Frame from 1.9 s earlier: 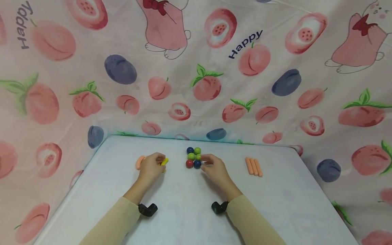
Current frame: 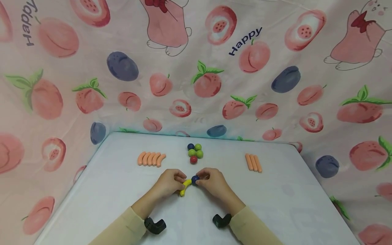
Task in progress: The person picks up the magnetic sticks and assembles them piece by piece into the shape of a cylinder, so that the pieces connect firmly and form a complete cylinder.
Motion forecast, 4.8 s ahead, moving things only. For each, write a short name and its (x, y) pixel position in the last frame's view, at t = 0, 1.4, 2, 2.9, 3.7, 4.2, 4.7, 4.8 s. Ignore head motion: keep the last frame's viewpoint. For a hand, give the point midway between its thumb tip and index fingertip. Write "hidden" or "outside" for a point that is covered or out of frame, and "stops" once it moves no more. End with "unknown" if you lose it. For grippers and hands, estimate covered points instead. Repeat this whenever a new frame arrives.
yellow curved magnetic stick: (185, 186) (187, 197) (190, 193) (195, 193) stops
dark blue magnetic ball: (195, 180) (190, 183) (185, 181) (185, 184) (186, 188) stops
peach curved magnetic stick: (160, 160) (160, 160) (160, 160) (160, 160) (163, 157) (163, 158) (171, 163) (172, 165)
left hand: (187, 183) (191, 178) (188, 177) (187, 181) (165, 159) (164, 159) (170, 160) (171, 162)
right hand: (197, 178) (194, 182) (197, 192) (201, 190) stops

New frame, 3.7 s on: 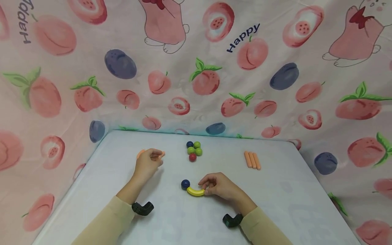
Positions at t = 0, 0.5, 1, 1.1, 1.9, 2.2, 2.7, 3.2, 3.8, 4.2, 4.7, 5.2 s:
peach curved magnetic stick: (162, 154) (162, 156) (170, 160) (171, 162) (182, 171) (182, 171) (182, 172) (182, 174) (182, 174) (181, 174) (182, 175) (181, 178)
red magnetic ball: (192, 158) (192, 158) (192, 158) (192, 158) (192, 158) (192, 158) (192, 158) (192, 158) (192, 157) (193, 162) (191, 167) (189, 169)
left hand: (163, 157) (163, 157) (169, 158) (170, 160) (183, 168) (184, 169) (184, 170) (184, 171) stops
right hand: (203, 189) (203, 189) (203, 189) (203, 189) (202, 190) (202, 190) (201, 188) (200, 169) (194, 157) (193, 159) (190, 166) (189, 169)

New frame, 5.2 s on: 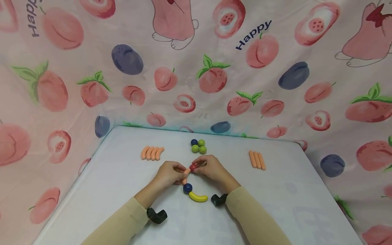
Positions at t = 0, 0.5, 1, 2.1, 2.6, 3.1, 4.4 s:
yellow curved magnetic stick: (198, 198) (199, 200) (200, 201) (208, 185) (209, 183) (209, 180) (207, 172)
dark blue magnetic ball: (187, 189) (187, 194) (187, 196) (197, 188) (198, 187) (199, 186) (206, 184)
peach curved magnetic stick: (186, 176) (181, 183) (179, 185) (185, 184) (186, 184) (186, 184) (193, 189)
red magnetic ball: (194, 167) (188, 172) (184, 173) (181, 172) (181, 172) (181, 173) (183, 181)
left hand: (188, 173) (187, 168) (187, 169) (183, 169) (183, 169) (184, 170) (181, 167)
right hand: (193, 167) (191, 170) (197, 171) (214, 178) (213, 179) (210, 174) (207, 165)

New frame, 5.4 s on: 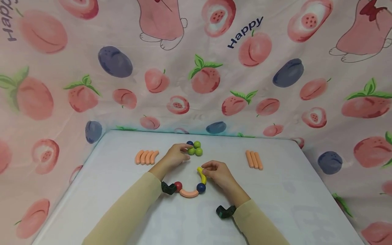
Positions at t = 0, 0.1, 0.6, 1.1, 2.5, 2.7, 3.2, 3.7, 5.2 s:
green magnetic ball: (191, 151) (192, 151) (191, 154) (192, 157) (191, 171) stops
peach curved magnetic stick: (153, 157) (153, 157) (153, 157) (153, 157) (153, 157) (153, 157) (154, 156) (161, 166) (180, 174)
left hand: (192, 152) (193, 152) (193, 153) (196, 156) (185, 162) (171, 154) (158, 150) (165, 160) (184, 173)

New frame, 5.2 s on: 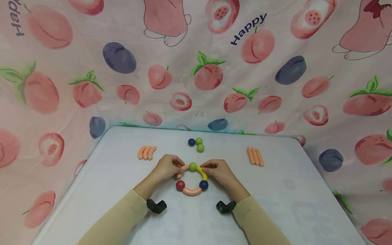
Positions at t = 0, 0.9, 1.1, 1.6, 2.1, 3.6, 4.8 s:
peach straight magnetic stick: (260, 157) (260, 157) (260, 157) (260, 157) hidden (257, 155) (207, 158)
right hand: (202, 167) (202, 168) (202, 168) (209, 164) (243, 154) (259, 156) (207, 159)

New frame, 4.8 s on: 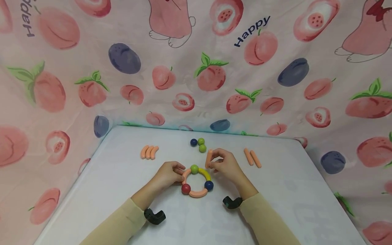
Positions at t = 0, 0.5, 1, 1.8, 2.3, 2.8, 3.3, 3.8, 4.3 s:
yellow curved magnetic stick: (205, 174) (205, 175) (206, 175) (206, 175) (202, 173) (199, 173) (198, 171) (197, 168) (198, 168)
dark blue magnetic ball: (209, 185) (210, 186) (211, 187) (211, 186) (209, 184) (208, 181) (207, 179) (207, 176) (207, 175)
peach curved magnetic stick: (198, 194) (200, 196) (201, 197) (201, 196) (202, 196) (202, 194) (203, 192) (203, 189) (204, 188)
green magnetic ball: (194, 169) (194, 171) (194, 172) (194, 173) (191, 173) (188, 173) stops
peach curved magnetic stick: (185, 176) (185, 178) (186, 181) stops
peach straight magnetic stick: (209, 159) (198, 160) (196, 162) (196, 162) (192, 162) (188, 162) stops
peach straight magnetic stick: (255, 159) (255, 159) (255, 159) (255, 159) (256, 159) (256, 159) (254, 159) (253, 157) (242, 156)
left hand: (187, 175) (187, 177) (189, 170) (197, 167) (195, 168) (191, 169) stops
right hand: (209, 160) (198, 161) (196, 163) (223, 158) (246, 155) (258, 155) (256, 159) (256, 156) (242, 155)

